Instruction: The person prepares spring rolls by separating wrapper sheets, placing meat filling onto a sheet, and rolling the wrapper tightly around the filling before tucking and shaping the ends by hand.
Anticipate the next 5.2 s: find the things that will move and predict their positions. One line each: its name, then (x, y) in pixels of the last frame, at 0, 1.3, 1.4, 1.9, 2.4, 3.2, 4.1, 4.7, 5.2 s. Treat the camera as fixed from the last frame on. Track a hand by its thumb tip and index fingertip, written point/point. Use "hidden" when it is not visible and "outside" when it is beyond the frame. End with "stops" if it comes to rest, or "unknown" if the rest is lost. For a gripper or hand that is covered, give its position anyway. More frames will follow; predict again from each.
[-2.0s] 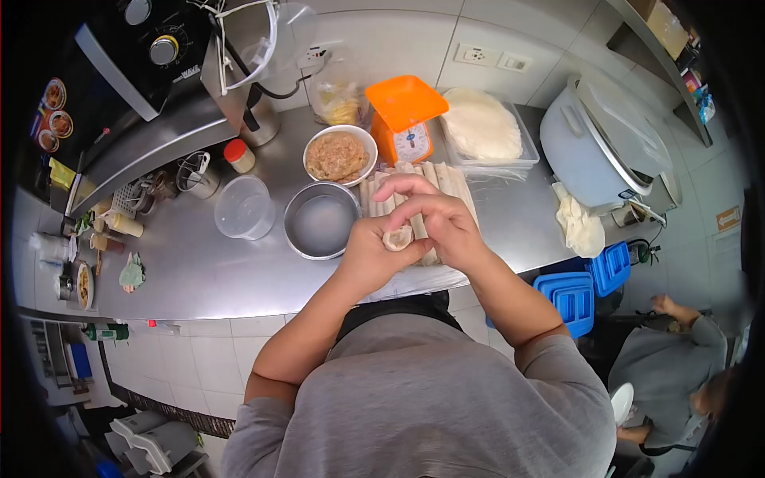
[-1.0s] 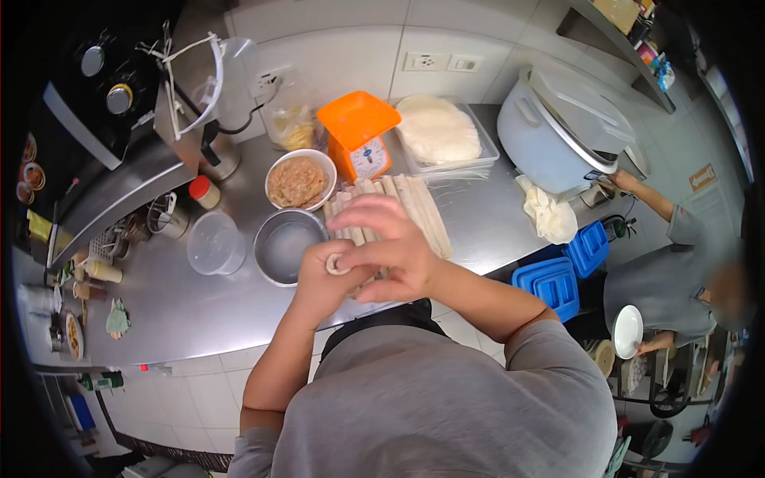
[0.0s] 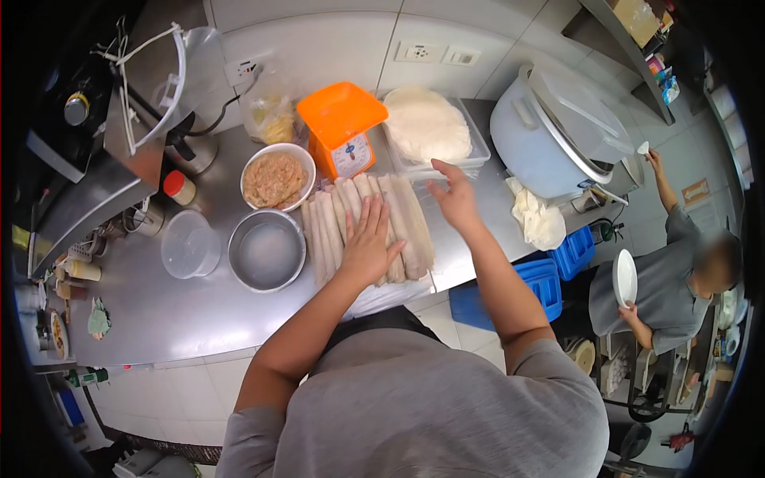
thin round wrapper sheet: hidden (487, 188) (480, 188) (511, 204) (506, 207) (490, 206) (496, 216) (486, 201) (484, 210)
thin round wrapper sheet: hidden (487, 188) (480, 188) (512, 204) (507, 207) (493, 204) (498, 216) (488, 198) (494, 206)
left hand: (403, 246)/(382, 204) (486, 174)/(471, 165) (463, 175)/(475, 179) (486, 182)/(487, 187) (502, 187)/(497, 190) (477, 202)/(477, 199) (491, 172)/(486, 172) (477, 196)/(471, 192) (464, 203)/(460, 202)
right hand: (429, 183)/(435, 162) (523, 145)/(505, 125) (494, 176)/(491, 160) (522, 182)/(515, 183) (514, 196)/(508, 192) (501, 202)/(497, 197) (522, 190)/(517, 189) (505, 189)/(501, 186) (518, 184)/(515, 178)

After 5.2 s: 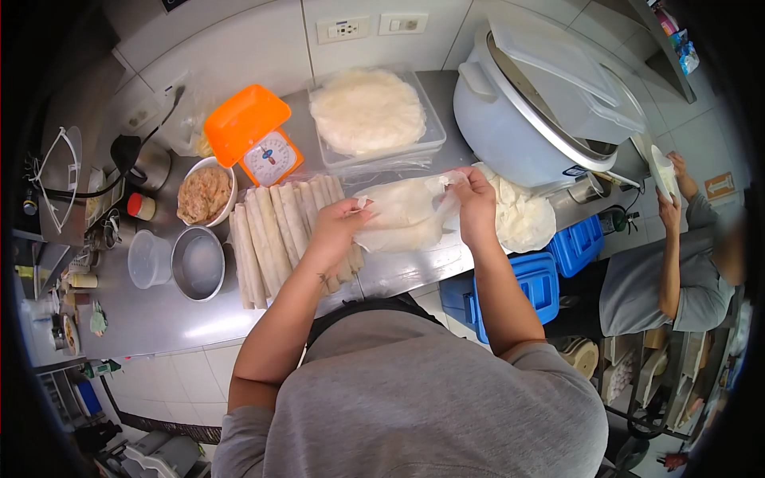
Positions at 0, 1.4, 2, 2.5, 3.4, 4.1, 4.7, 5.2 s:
thin round wrapper sheet: (399, 216) (262, 213) (416, 223) (407, 210) (391, 212) stops
thin round wrapper sheet: (415, 210) (491, 197) (518, 214) stops
left hand: (367, 211)/(369, 208) (210, 187)/(218, 171) (392, 194)/(407, 193) (406, 259)/(421, 234) (366, 267)/(364, 247) (176, 365)/(172, 352) (164, 356)/(161, 347) (166, 363)/(163, 353)
right hand: (453, 178)/(450, 170) (535, 185)/(530, 174) (486, 187)/(482, 160) (465, 206)/(460, 203) (365, 182)/(358, 162) (181, 227)/(176, 224) (187, 221)/(183, 215) (191, 218)/(183, 208)

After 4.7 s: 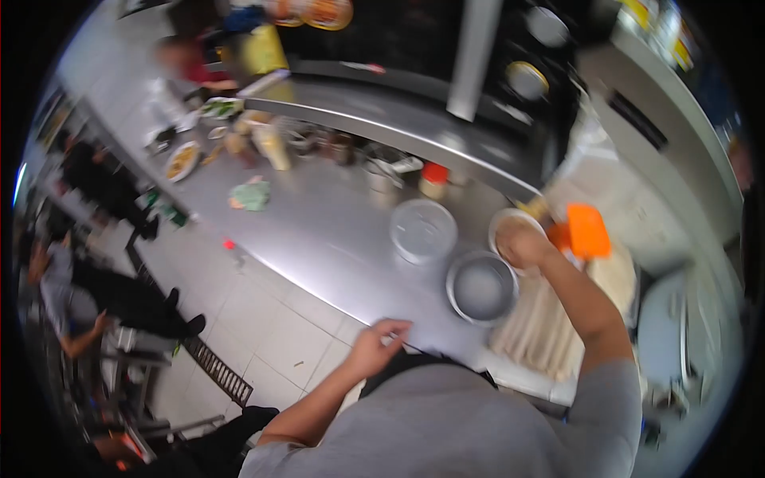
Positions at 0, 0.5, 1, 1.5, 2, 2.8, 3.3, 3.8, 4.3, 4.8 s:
portion of meat filling: hidden hidden hidden (524, 229) (575, 230) (625, 339) (627, 330) (626, 333) (629, 335) (637, 334)
pair of wrapped spring rolls: hidden hidden hidden hidden hidden hidden hidden hidden (611, 353) (631, 365)
left hand: (403, 336)/(407, 326) (394, 341)/(396, 330) (395, 343)/(398, 332) (399, 341)/(402, 332) (463, 345)/(464, 336) (583, 322)/(583, 287) (589, 308)/(583, 297) (584, 299)/(579, 283) (599, 317)/(594, 305) (616, 339)/(613, 348)
right hand: (506, 252)/(501, 242) (509, 252)/(505, 237) (512, 247)/(505, 235) (526, 242)/(523, 230) (582, 245)/(584, 231) (631, 345)/(632, 339) (634, 338)/(635, 329) (633, 339)/(635, 333) (635, 340)/(637, 334) (643, 340)/(645, 334)

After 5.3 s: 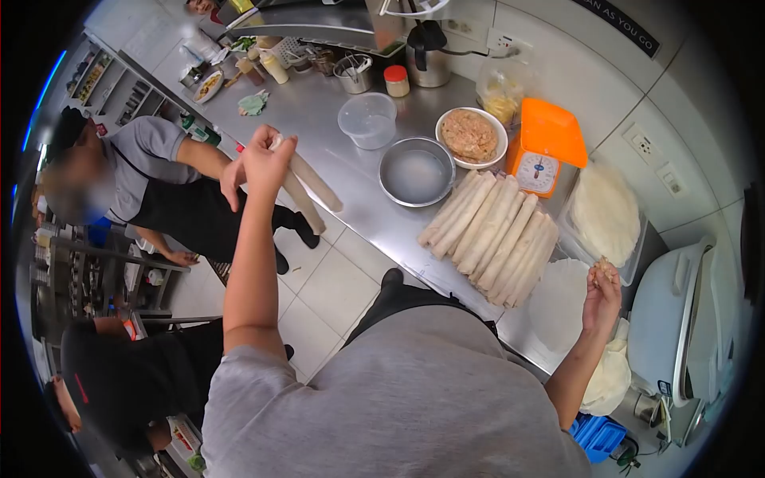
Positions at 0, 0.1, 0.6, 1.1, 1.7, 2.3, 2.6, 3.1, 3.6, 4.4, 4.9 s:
portion of meat filling: (604, 268) (597, 267) (598, 301) (592, 287) (594, 288) (587, 256) (567, 134) (557, 129) stops
pair of wrapped spring rolls: (306, 186) (323, 180) (333, 166) (345, 160) hidden hidden hidden hidden hidden hidden hidden
left hand: (296, 139)/(285, 142) (310, 135)/(303, 137) (323, 131)/(319, 131) (493, 272)/(495, 252) (488, 225)/(473, 195) (461, 257)/(469, 243) (420, 251)/(429, 239) (374, 240)/(378, 229) (390, 240)/(397, 230) (524, 146)/(518, 133) (484, 83)/(483, 71)
right hand: (601, 272)/(605, 263) (596, 270)/(600, 262) (593, 302)/(599, 296) (590, 289)/(597, 281) (594, 292)/(599, 284) (583, 261)/(586, 247) (562, 137)/(563, 124) (472, 145)/(472, 138) (467, 139)/(465, 131) (570, 107)/(566, 100) (474, 151)/(477, 133)

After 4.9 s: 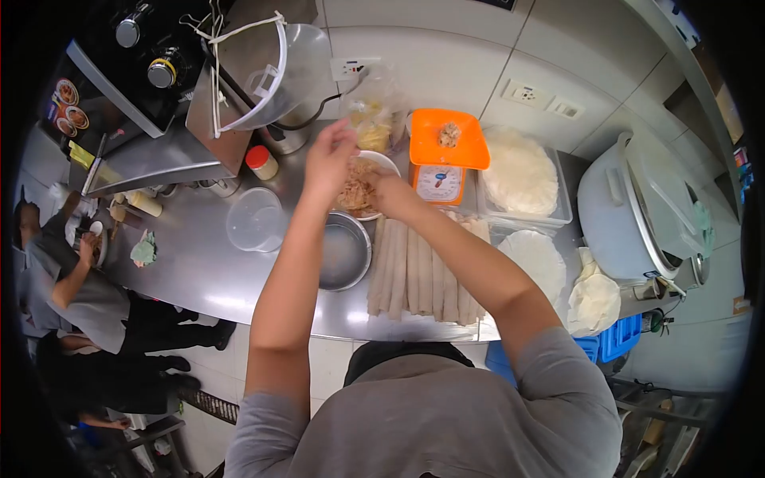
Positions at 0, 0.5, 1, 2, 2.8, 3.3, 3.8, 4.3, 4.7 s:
portion of meat filling: (448, 135) (448, 135) (448, 135) (448, 135) (540, 205) (535, 280) (548, 281) (523, 282) (539, 282)
left hand: (353, 138)/(346, 122) (298, 320)/(299, 306) (329, 316)/(333, 301) (315, 312)/(319, 299) (429, 308)/(430, 290) (523, 290)/(527, 278) (540, 294)/(542, 275) (516, 292)/(520, 281) (530, 290)/(531, 279)
right hand: (372, 201)/(365, 182) (416, 125)/(414, 118) (447, 110)/(447, 107) (366, 133)/(359, 136) (540, 212)/(537, 200) (541, 275)/(540, 268) (543, 284)/(547, 278) (529, 288)/(528, 269) (537, 293)/(537, 268)

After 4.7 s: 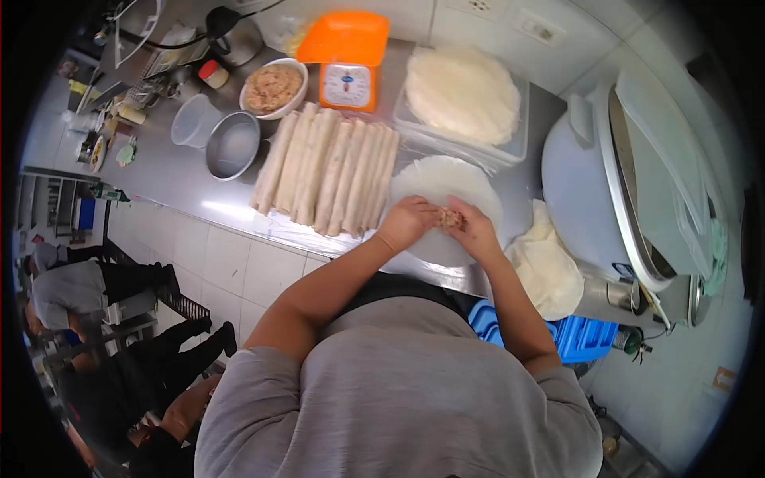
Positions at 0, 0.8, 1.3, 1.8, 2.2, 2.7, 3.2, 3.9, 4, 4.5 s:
portion of meat filling: (448, 217) (405, 209) (361, 201) (447, 218) (458, 228) (477, 237) (480, 235) (465, 230) (462, 229) (451, 225)
left hand: (435, 224)/(440, 211) (223, 219)/(219, 198) (231, 200)/(233, 183) (438, 227)/(447, 210) (446, 229)/(451, 217) (460, 235)/(466, 225) (467, 240)/(470, 224) (477, 242)/(482, 231) (482, 242)/(485, 233) (432, 240)/(437, 210)
right hand: (448, 232)/(452, 199) (264, 85)/(258, 79) (352, 107)/(346, 108) (451, 229)/(450, 211) (464, 230)/(461, 213) (480, 230)/(482, 218) (476, 238)/(480, 219) (474, 236)/(477, 232) (481, 232)/(481, 232) (463, 240)/(463, 229)

